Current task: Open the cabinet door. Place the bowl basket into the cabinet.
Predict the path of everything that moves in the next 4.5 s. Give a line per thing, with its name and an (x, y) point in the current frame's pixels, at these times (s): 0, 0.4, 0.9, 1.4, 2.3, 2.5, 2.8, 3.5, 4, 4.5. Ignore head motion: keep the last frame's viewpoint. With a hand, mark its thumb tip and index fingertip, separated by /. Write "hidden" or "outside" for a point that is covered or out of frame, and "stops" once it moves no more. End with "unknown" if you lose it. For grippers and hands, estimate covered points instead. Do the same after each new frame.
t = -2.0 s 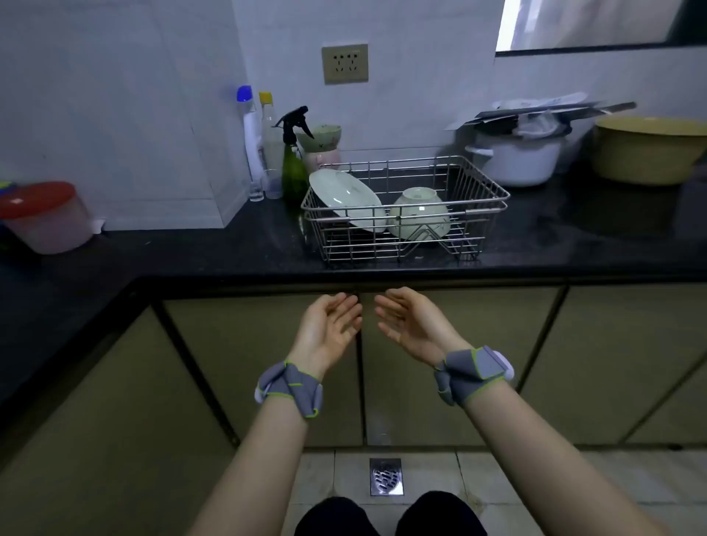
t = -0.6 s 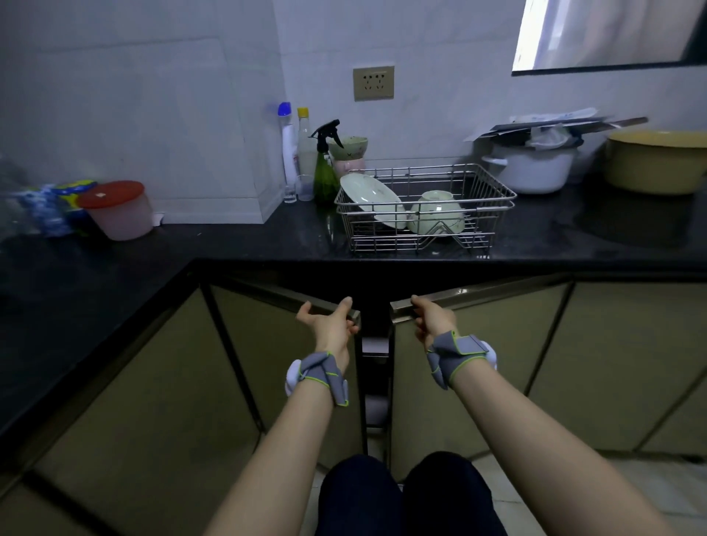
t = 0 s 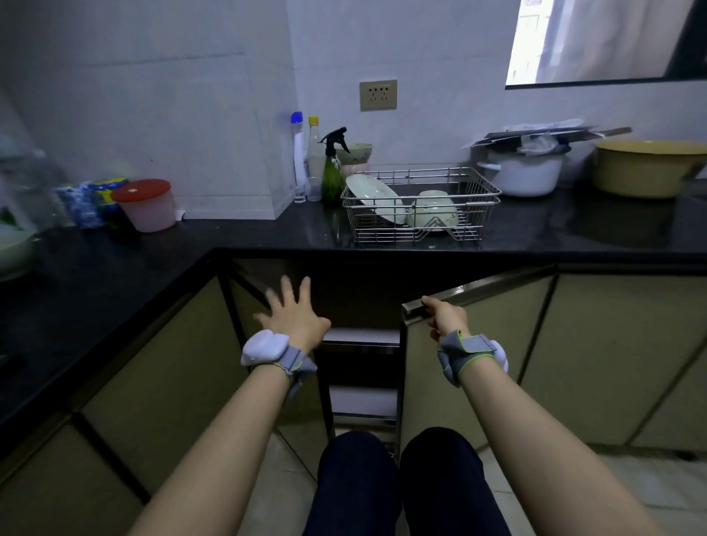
olive cabinet door: (285, 381) (258, 397) (207, 423) (199, 370) stops
olive cabinet door: (470, 376) (471, 376) (474, 376) (474, 379) (495, 399) (506, 405) (540, 424) (597, 414) stops
left hand: (321, 321)/(304, 279) (282, 329)/(280, 336) (214, 350)/(182, 332) (280, 369)/(302, 324) (466, 403)/(501, 348) (498, 425)/(528, 371) (510, 401)/(557, 386) (445, 332)/(474, 310) (389, 208)/(395, 187) (356, 188)/(362, 168)
right hand: (421, 300)/(425, 307) (425, 303)/(430, 310) (425, 303)/(428, 311) (429, 306)/(434, 315) (507, 338)/(530, 306) (514, 344)/(511, 332) (560, 364)/(561, 360) (511, 326)/(523, 295) (465, 196)/(476, 177) (472, 188)/(461, 158)

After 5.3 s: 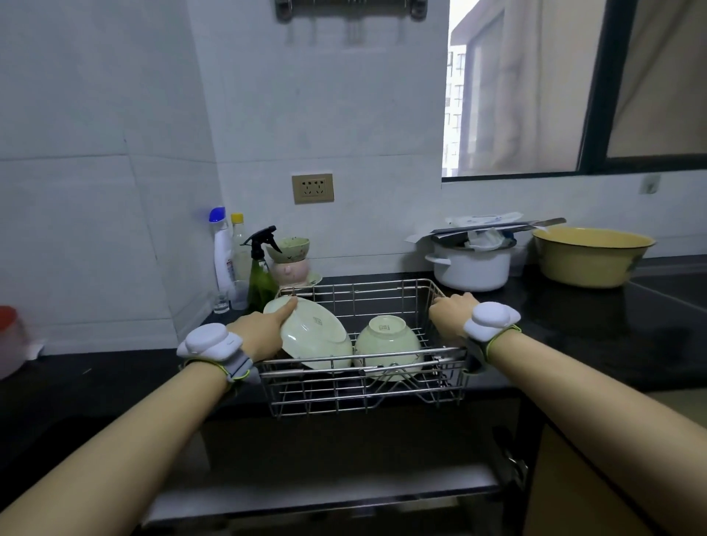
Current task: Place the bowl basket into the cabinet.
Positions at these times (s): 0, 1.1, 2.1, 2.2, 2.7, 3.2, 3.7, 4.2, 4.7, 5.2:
wire basket with bowls: (362, 345) (356, 502) (353, 494) (353, 490) (359, 475) (354, 466) (353, 463) (353, 437) (351, 423) (351, 424)
left hand: (277, 331)/(298, 290) (223, 516)/(259, 435) (277, 503)/(289, 448) (283, 500)/(292, 445) (291, 485)/(300, 441) (304, 482)/(306, 458) outside/(333, 502) outside/(338, 465) (324, 514)/(336, 448) (322, 508)/(341, 458)
right hand: (445, 320)/(440, 315) (486, 475)/(473, 460) (426, 472)/(420, 461) (424, 469)/(417, 458) (419, 458)/(417, 455) (389, 463)/(396, 453) outside/(365, 489) (357, 521)/(363, 474) (354, 494)/(356, 442) (356, 492)/(357, 447)

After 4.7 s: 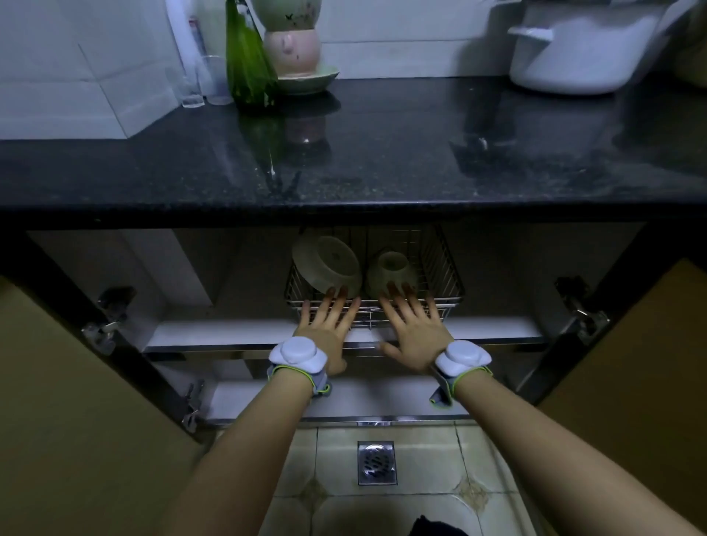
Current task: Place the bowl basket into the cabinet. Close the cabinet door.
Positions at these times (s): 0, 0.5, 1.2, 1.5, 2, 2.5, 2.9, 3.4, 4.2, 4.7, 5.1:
olive cabinet door: (66, 425) (66, 425) (66, 425) (66, 425) (66, 425) (66, 425) (66, 425) (66, 425) (47, 472) (49, 475) (51, 478)
olive cabinet door: (635, 403) (635, 403) (635, 403) (635, 403) (635, 403) (595, 407) (531, 381) (493, 366) (479, 354) stops
wire basket with bowls: (373, 271) (375, 272) (367, 369) stops
left hand: (340, 359)/(355, 294) (338, 355)/(363, 305) (406, 374)/(459, 300) (516, 444)/(622, 346) outside outside (487, 504)/(598, 412) (142, 449)/(150, 352) outside outside outside
right hand: (379, 343)/(381, 290) (383, 342)/(383, 295) (452, 348)/(456, 270) (669, 400)/(640, 273) outside outside (667, 499)/(683, 413) (477, 461)/(473, 404) (413, 392)/(419, 349) (412, 391)/(420, 344) (410, 388)/(419, 343)

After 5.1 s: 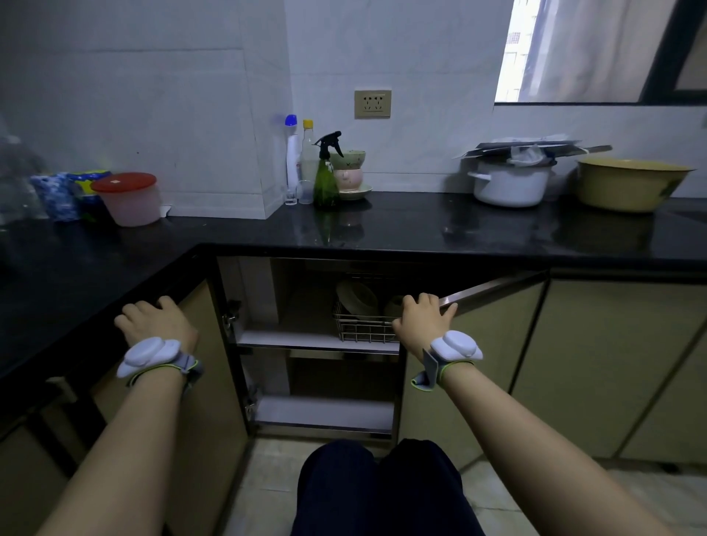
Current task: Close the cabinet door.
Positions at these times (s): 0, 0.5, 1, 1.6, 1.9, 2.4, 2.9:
olive cabinet door: (177, 414) (180, 415) (243, 395) (294, 364) (296, 359) (297, 347) (297, 334)
olive cabinet door: (464, 378) (464, 378) (465, 376) (458, 371) (453, 370) (450, 363) (452, 350)
left hand: (172, 332)/(161, 324) (176, 330)/(162, 316) (256, 310)/(238, 309) (344, 306)/(321, 284) (341, 312)/(329, 274) (358, 318)/(347, 279) (356, 298)/(351, 267)
right hand: (400, 317)/(406, 306) (402, 318)/(406, 305) (402, 316)/(405, 305) (404, 331)/(395, 303) (399, 331)/(392, 294) (398, 341)/(389, 300) (385, 313)/(386, 274)

